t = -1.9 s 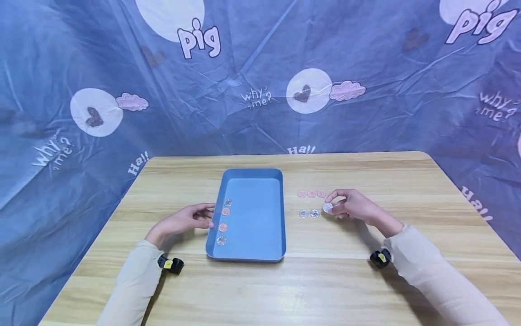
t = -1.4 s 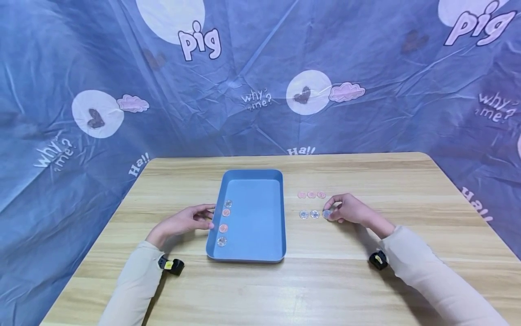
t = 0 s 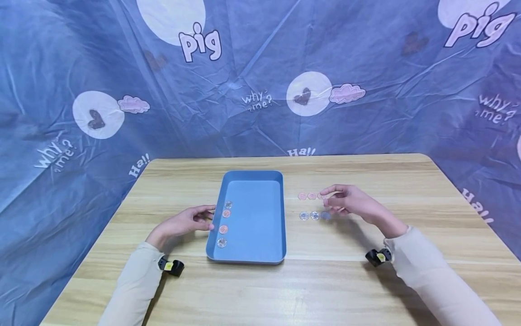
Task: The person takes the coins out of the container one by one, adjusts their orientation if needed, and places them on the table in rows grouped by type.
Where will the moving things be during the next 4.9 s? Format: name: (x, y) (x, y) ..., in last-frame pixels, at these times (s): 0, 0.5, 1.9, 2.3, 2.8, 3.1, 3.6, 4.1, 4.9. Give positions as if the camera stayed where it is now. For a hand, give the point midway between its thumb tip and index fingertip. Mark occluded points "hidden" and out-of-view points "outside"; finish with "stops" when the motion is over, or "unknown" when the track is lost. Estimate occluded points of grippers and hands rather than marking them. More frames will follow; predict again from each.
right hand: (330, 200) (303, 188) (224, 203) (222, 219) (223, 229) stops

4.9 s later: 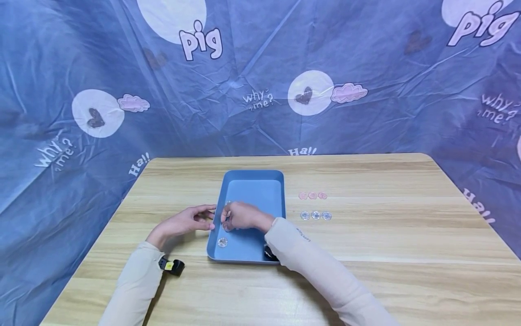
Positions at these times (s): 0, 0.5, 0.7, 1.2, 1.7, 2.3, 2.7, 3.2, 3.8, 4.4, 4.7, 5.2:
pink coin: (225, 225) (221, 220) (219, 214) (221, 201) (237, 189) (267, 182) (291, 176) (313, 181) (328, 193) (334, 195) stops
right hand: (227, 229) (223, 221) (221, 216) (223, 202) (239, 189) (271, 181) (296, 177) (318, 182) (334, 192) (338, 196) stops

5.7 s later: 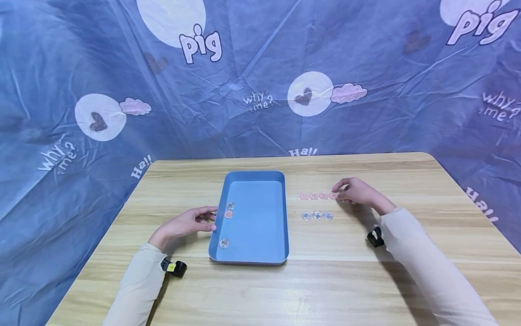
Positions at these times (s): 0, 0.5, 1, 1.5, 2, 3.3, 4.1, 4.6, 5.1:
right hand: (342, 195) (342, 174) (319, 170) (272, 183) (239, 196) (231, 236) (226, 244) stops

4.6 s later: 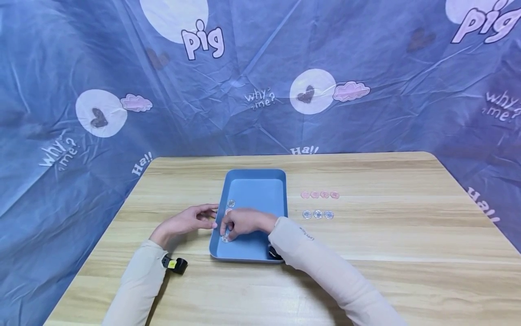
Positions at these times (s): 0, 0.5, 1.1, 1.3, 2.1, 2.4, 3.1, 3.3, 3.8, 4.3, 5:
silver coin: (225, 238) (226, 236) (228, 234) (228, 233) (234, 198) (251, 187) (300, 185) (316, 190) (334, 202) (340, 212) (340, 215)
right hand: (229, 241) (230, 240) (231, 235) (231, 235) (237, 199) (256, 188) (305, 186) (322, 189) (342, 205) (346, 215) (345, 218)

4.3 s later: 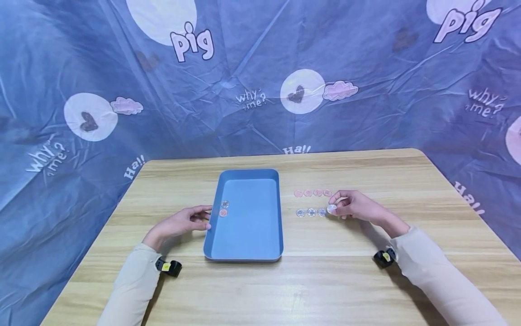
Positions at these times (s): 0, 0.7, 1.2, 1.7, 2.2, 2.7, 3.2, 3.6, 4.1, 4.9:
right hand: (338, 212) (337, 216) (338, 215) (341, 212) (340, 195) (320, 183) (286, 169) (261, 166) (234, 182) (223, 204)

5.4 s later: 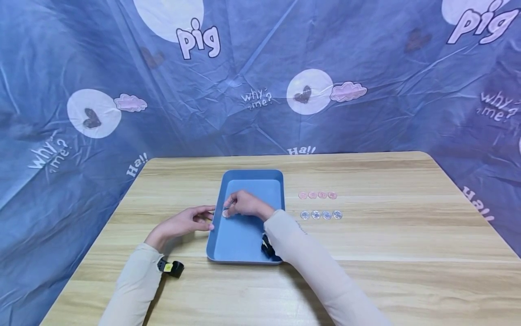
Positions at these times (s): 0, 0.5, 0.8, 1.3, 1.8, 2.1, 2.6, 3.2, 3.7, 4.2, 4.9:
pink coin: (225, 214) (226, 213) (225, 213) (226, 214) (225, 214) (225, 212) (221, 193) (235, 180) (273, 173) (304, 172) (335, 186)
right hand: (228, 213) (230, 216) (230, 217) (230, 217) (228, 216) (227, 213) (224, 195) (240, 180) (278, 173) (311, 174) (343, 188)

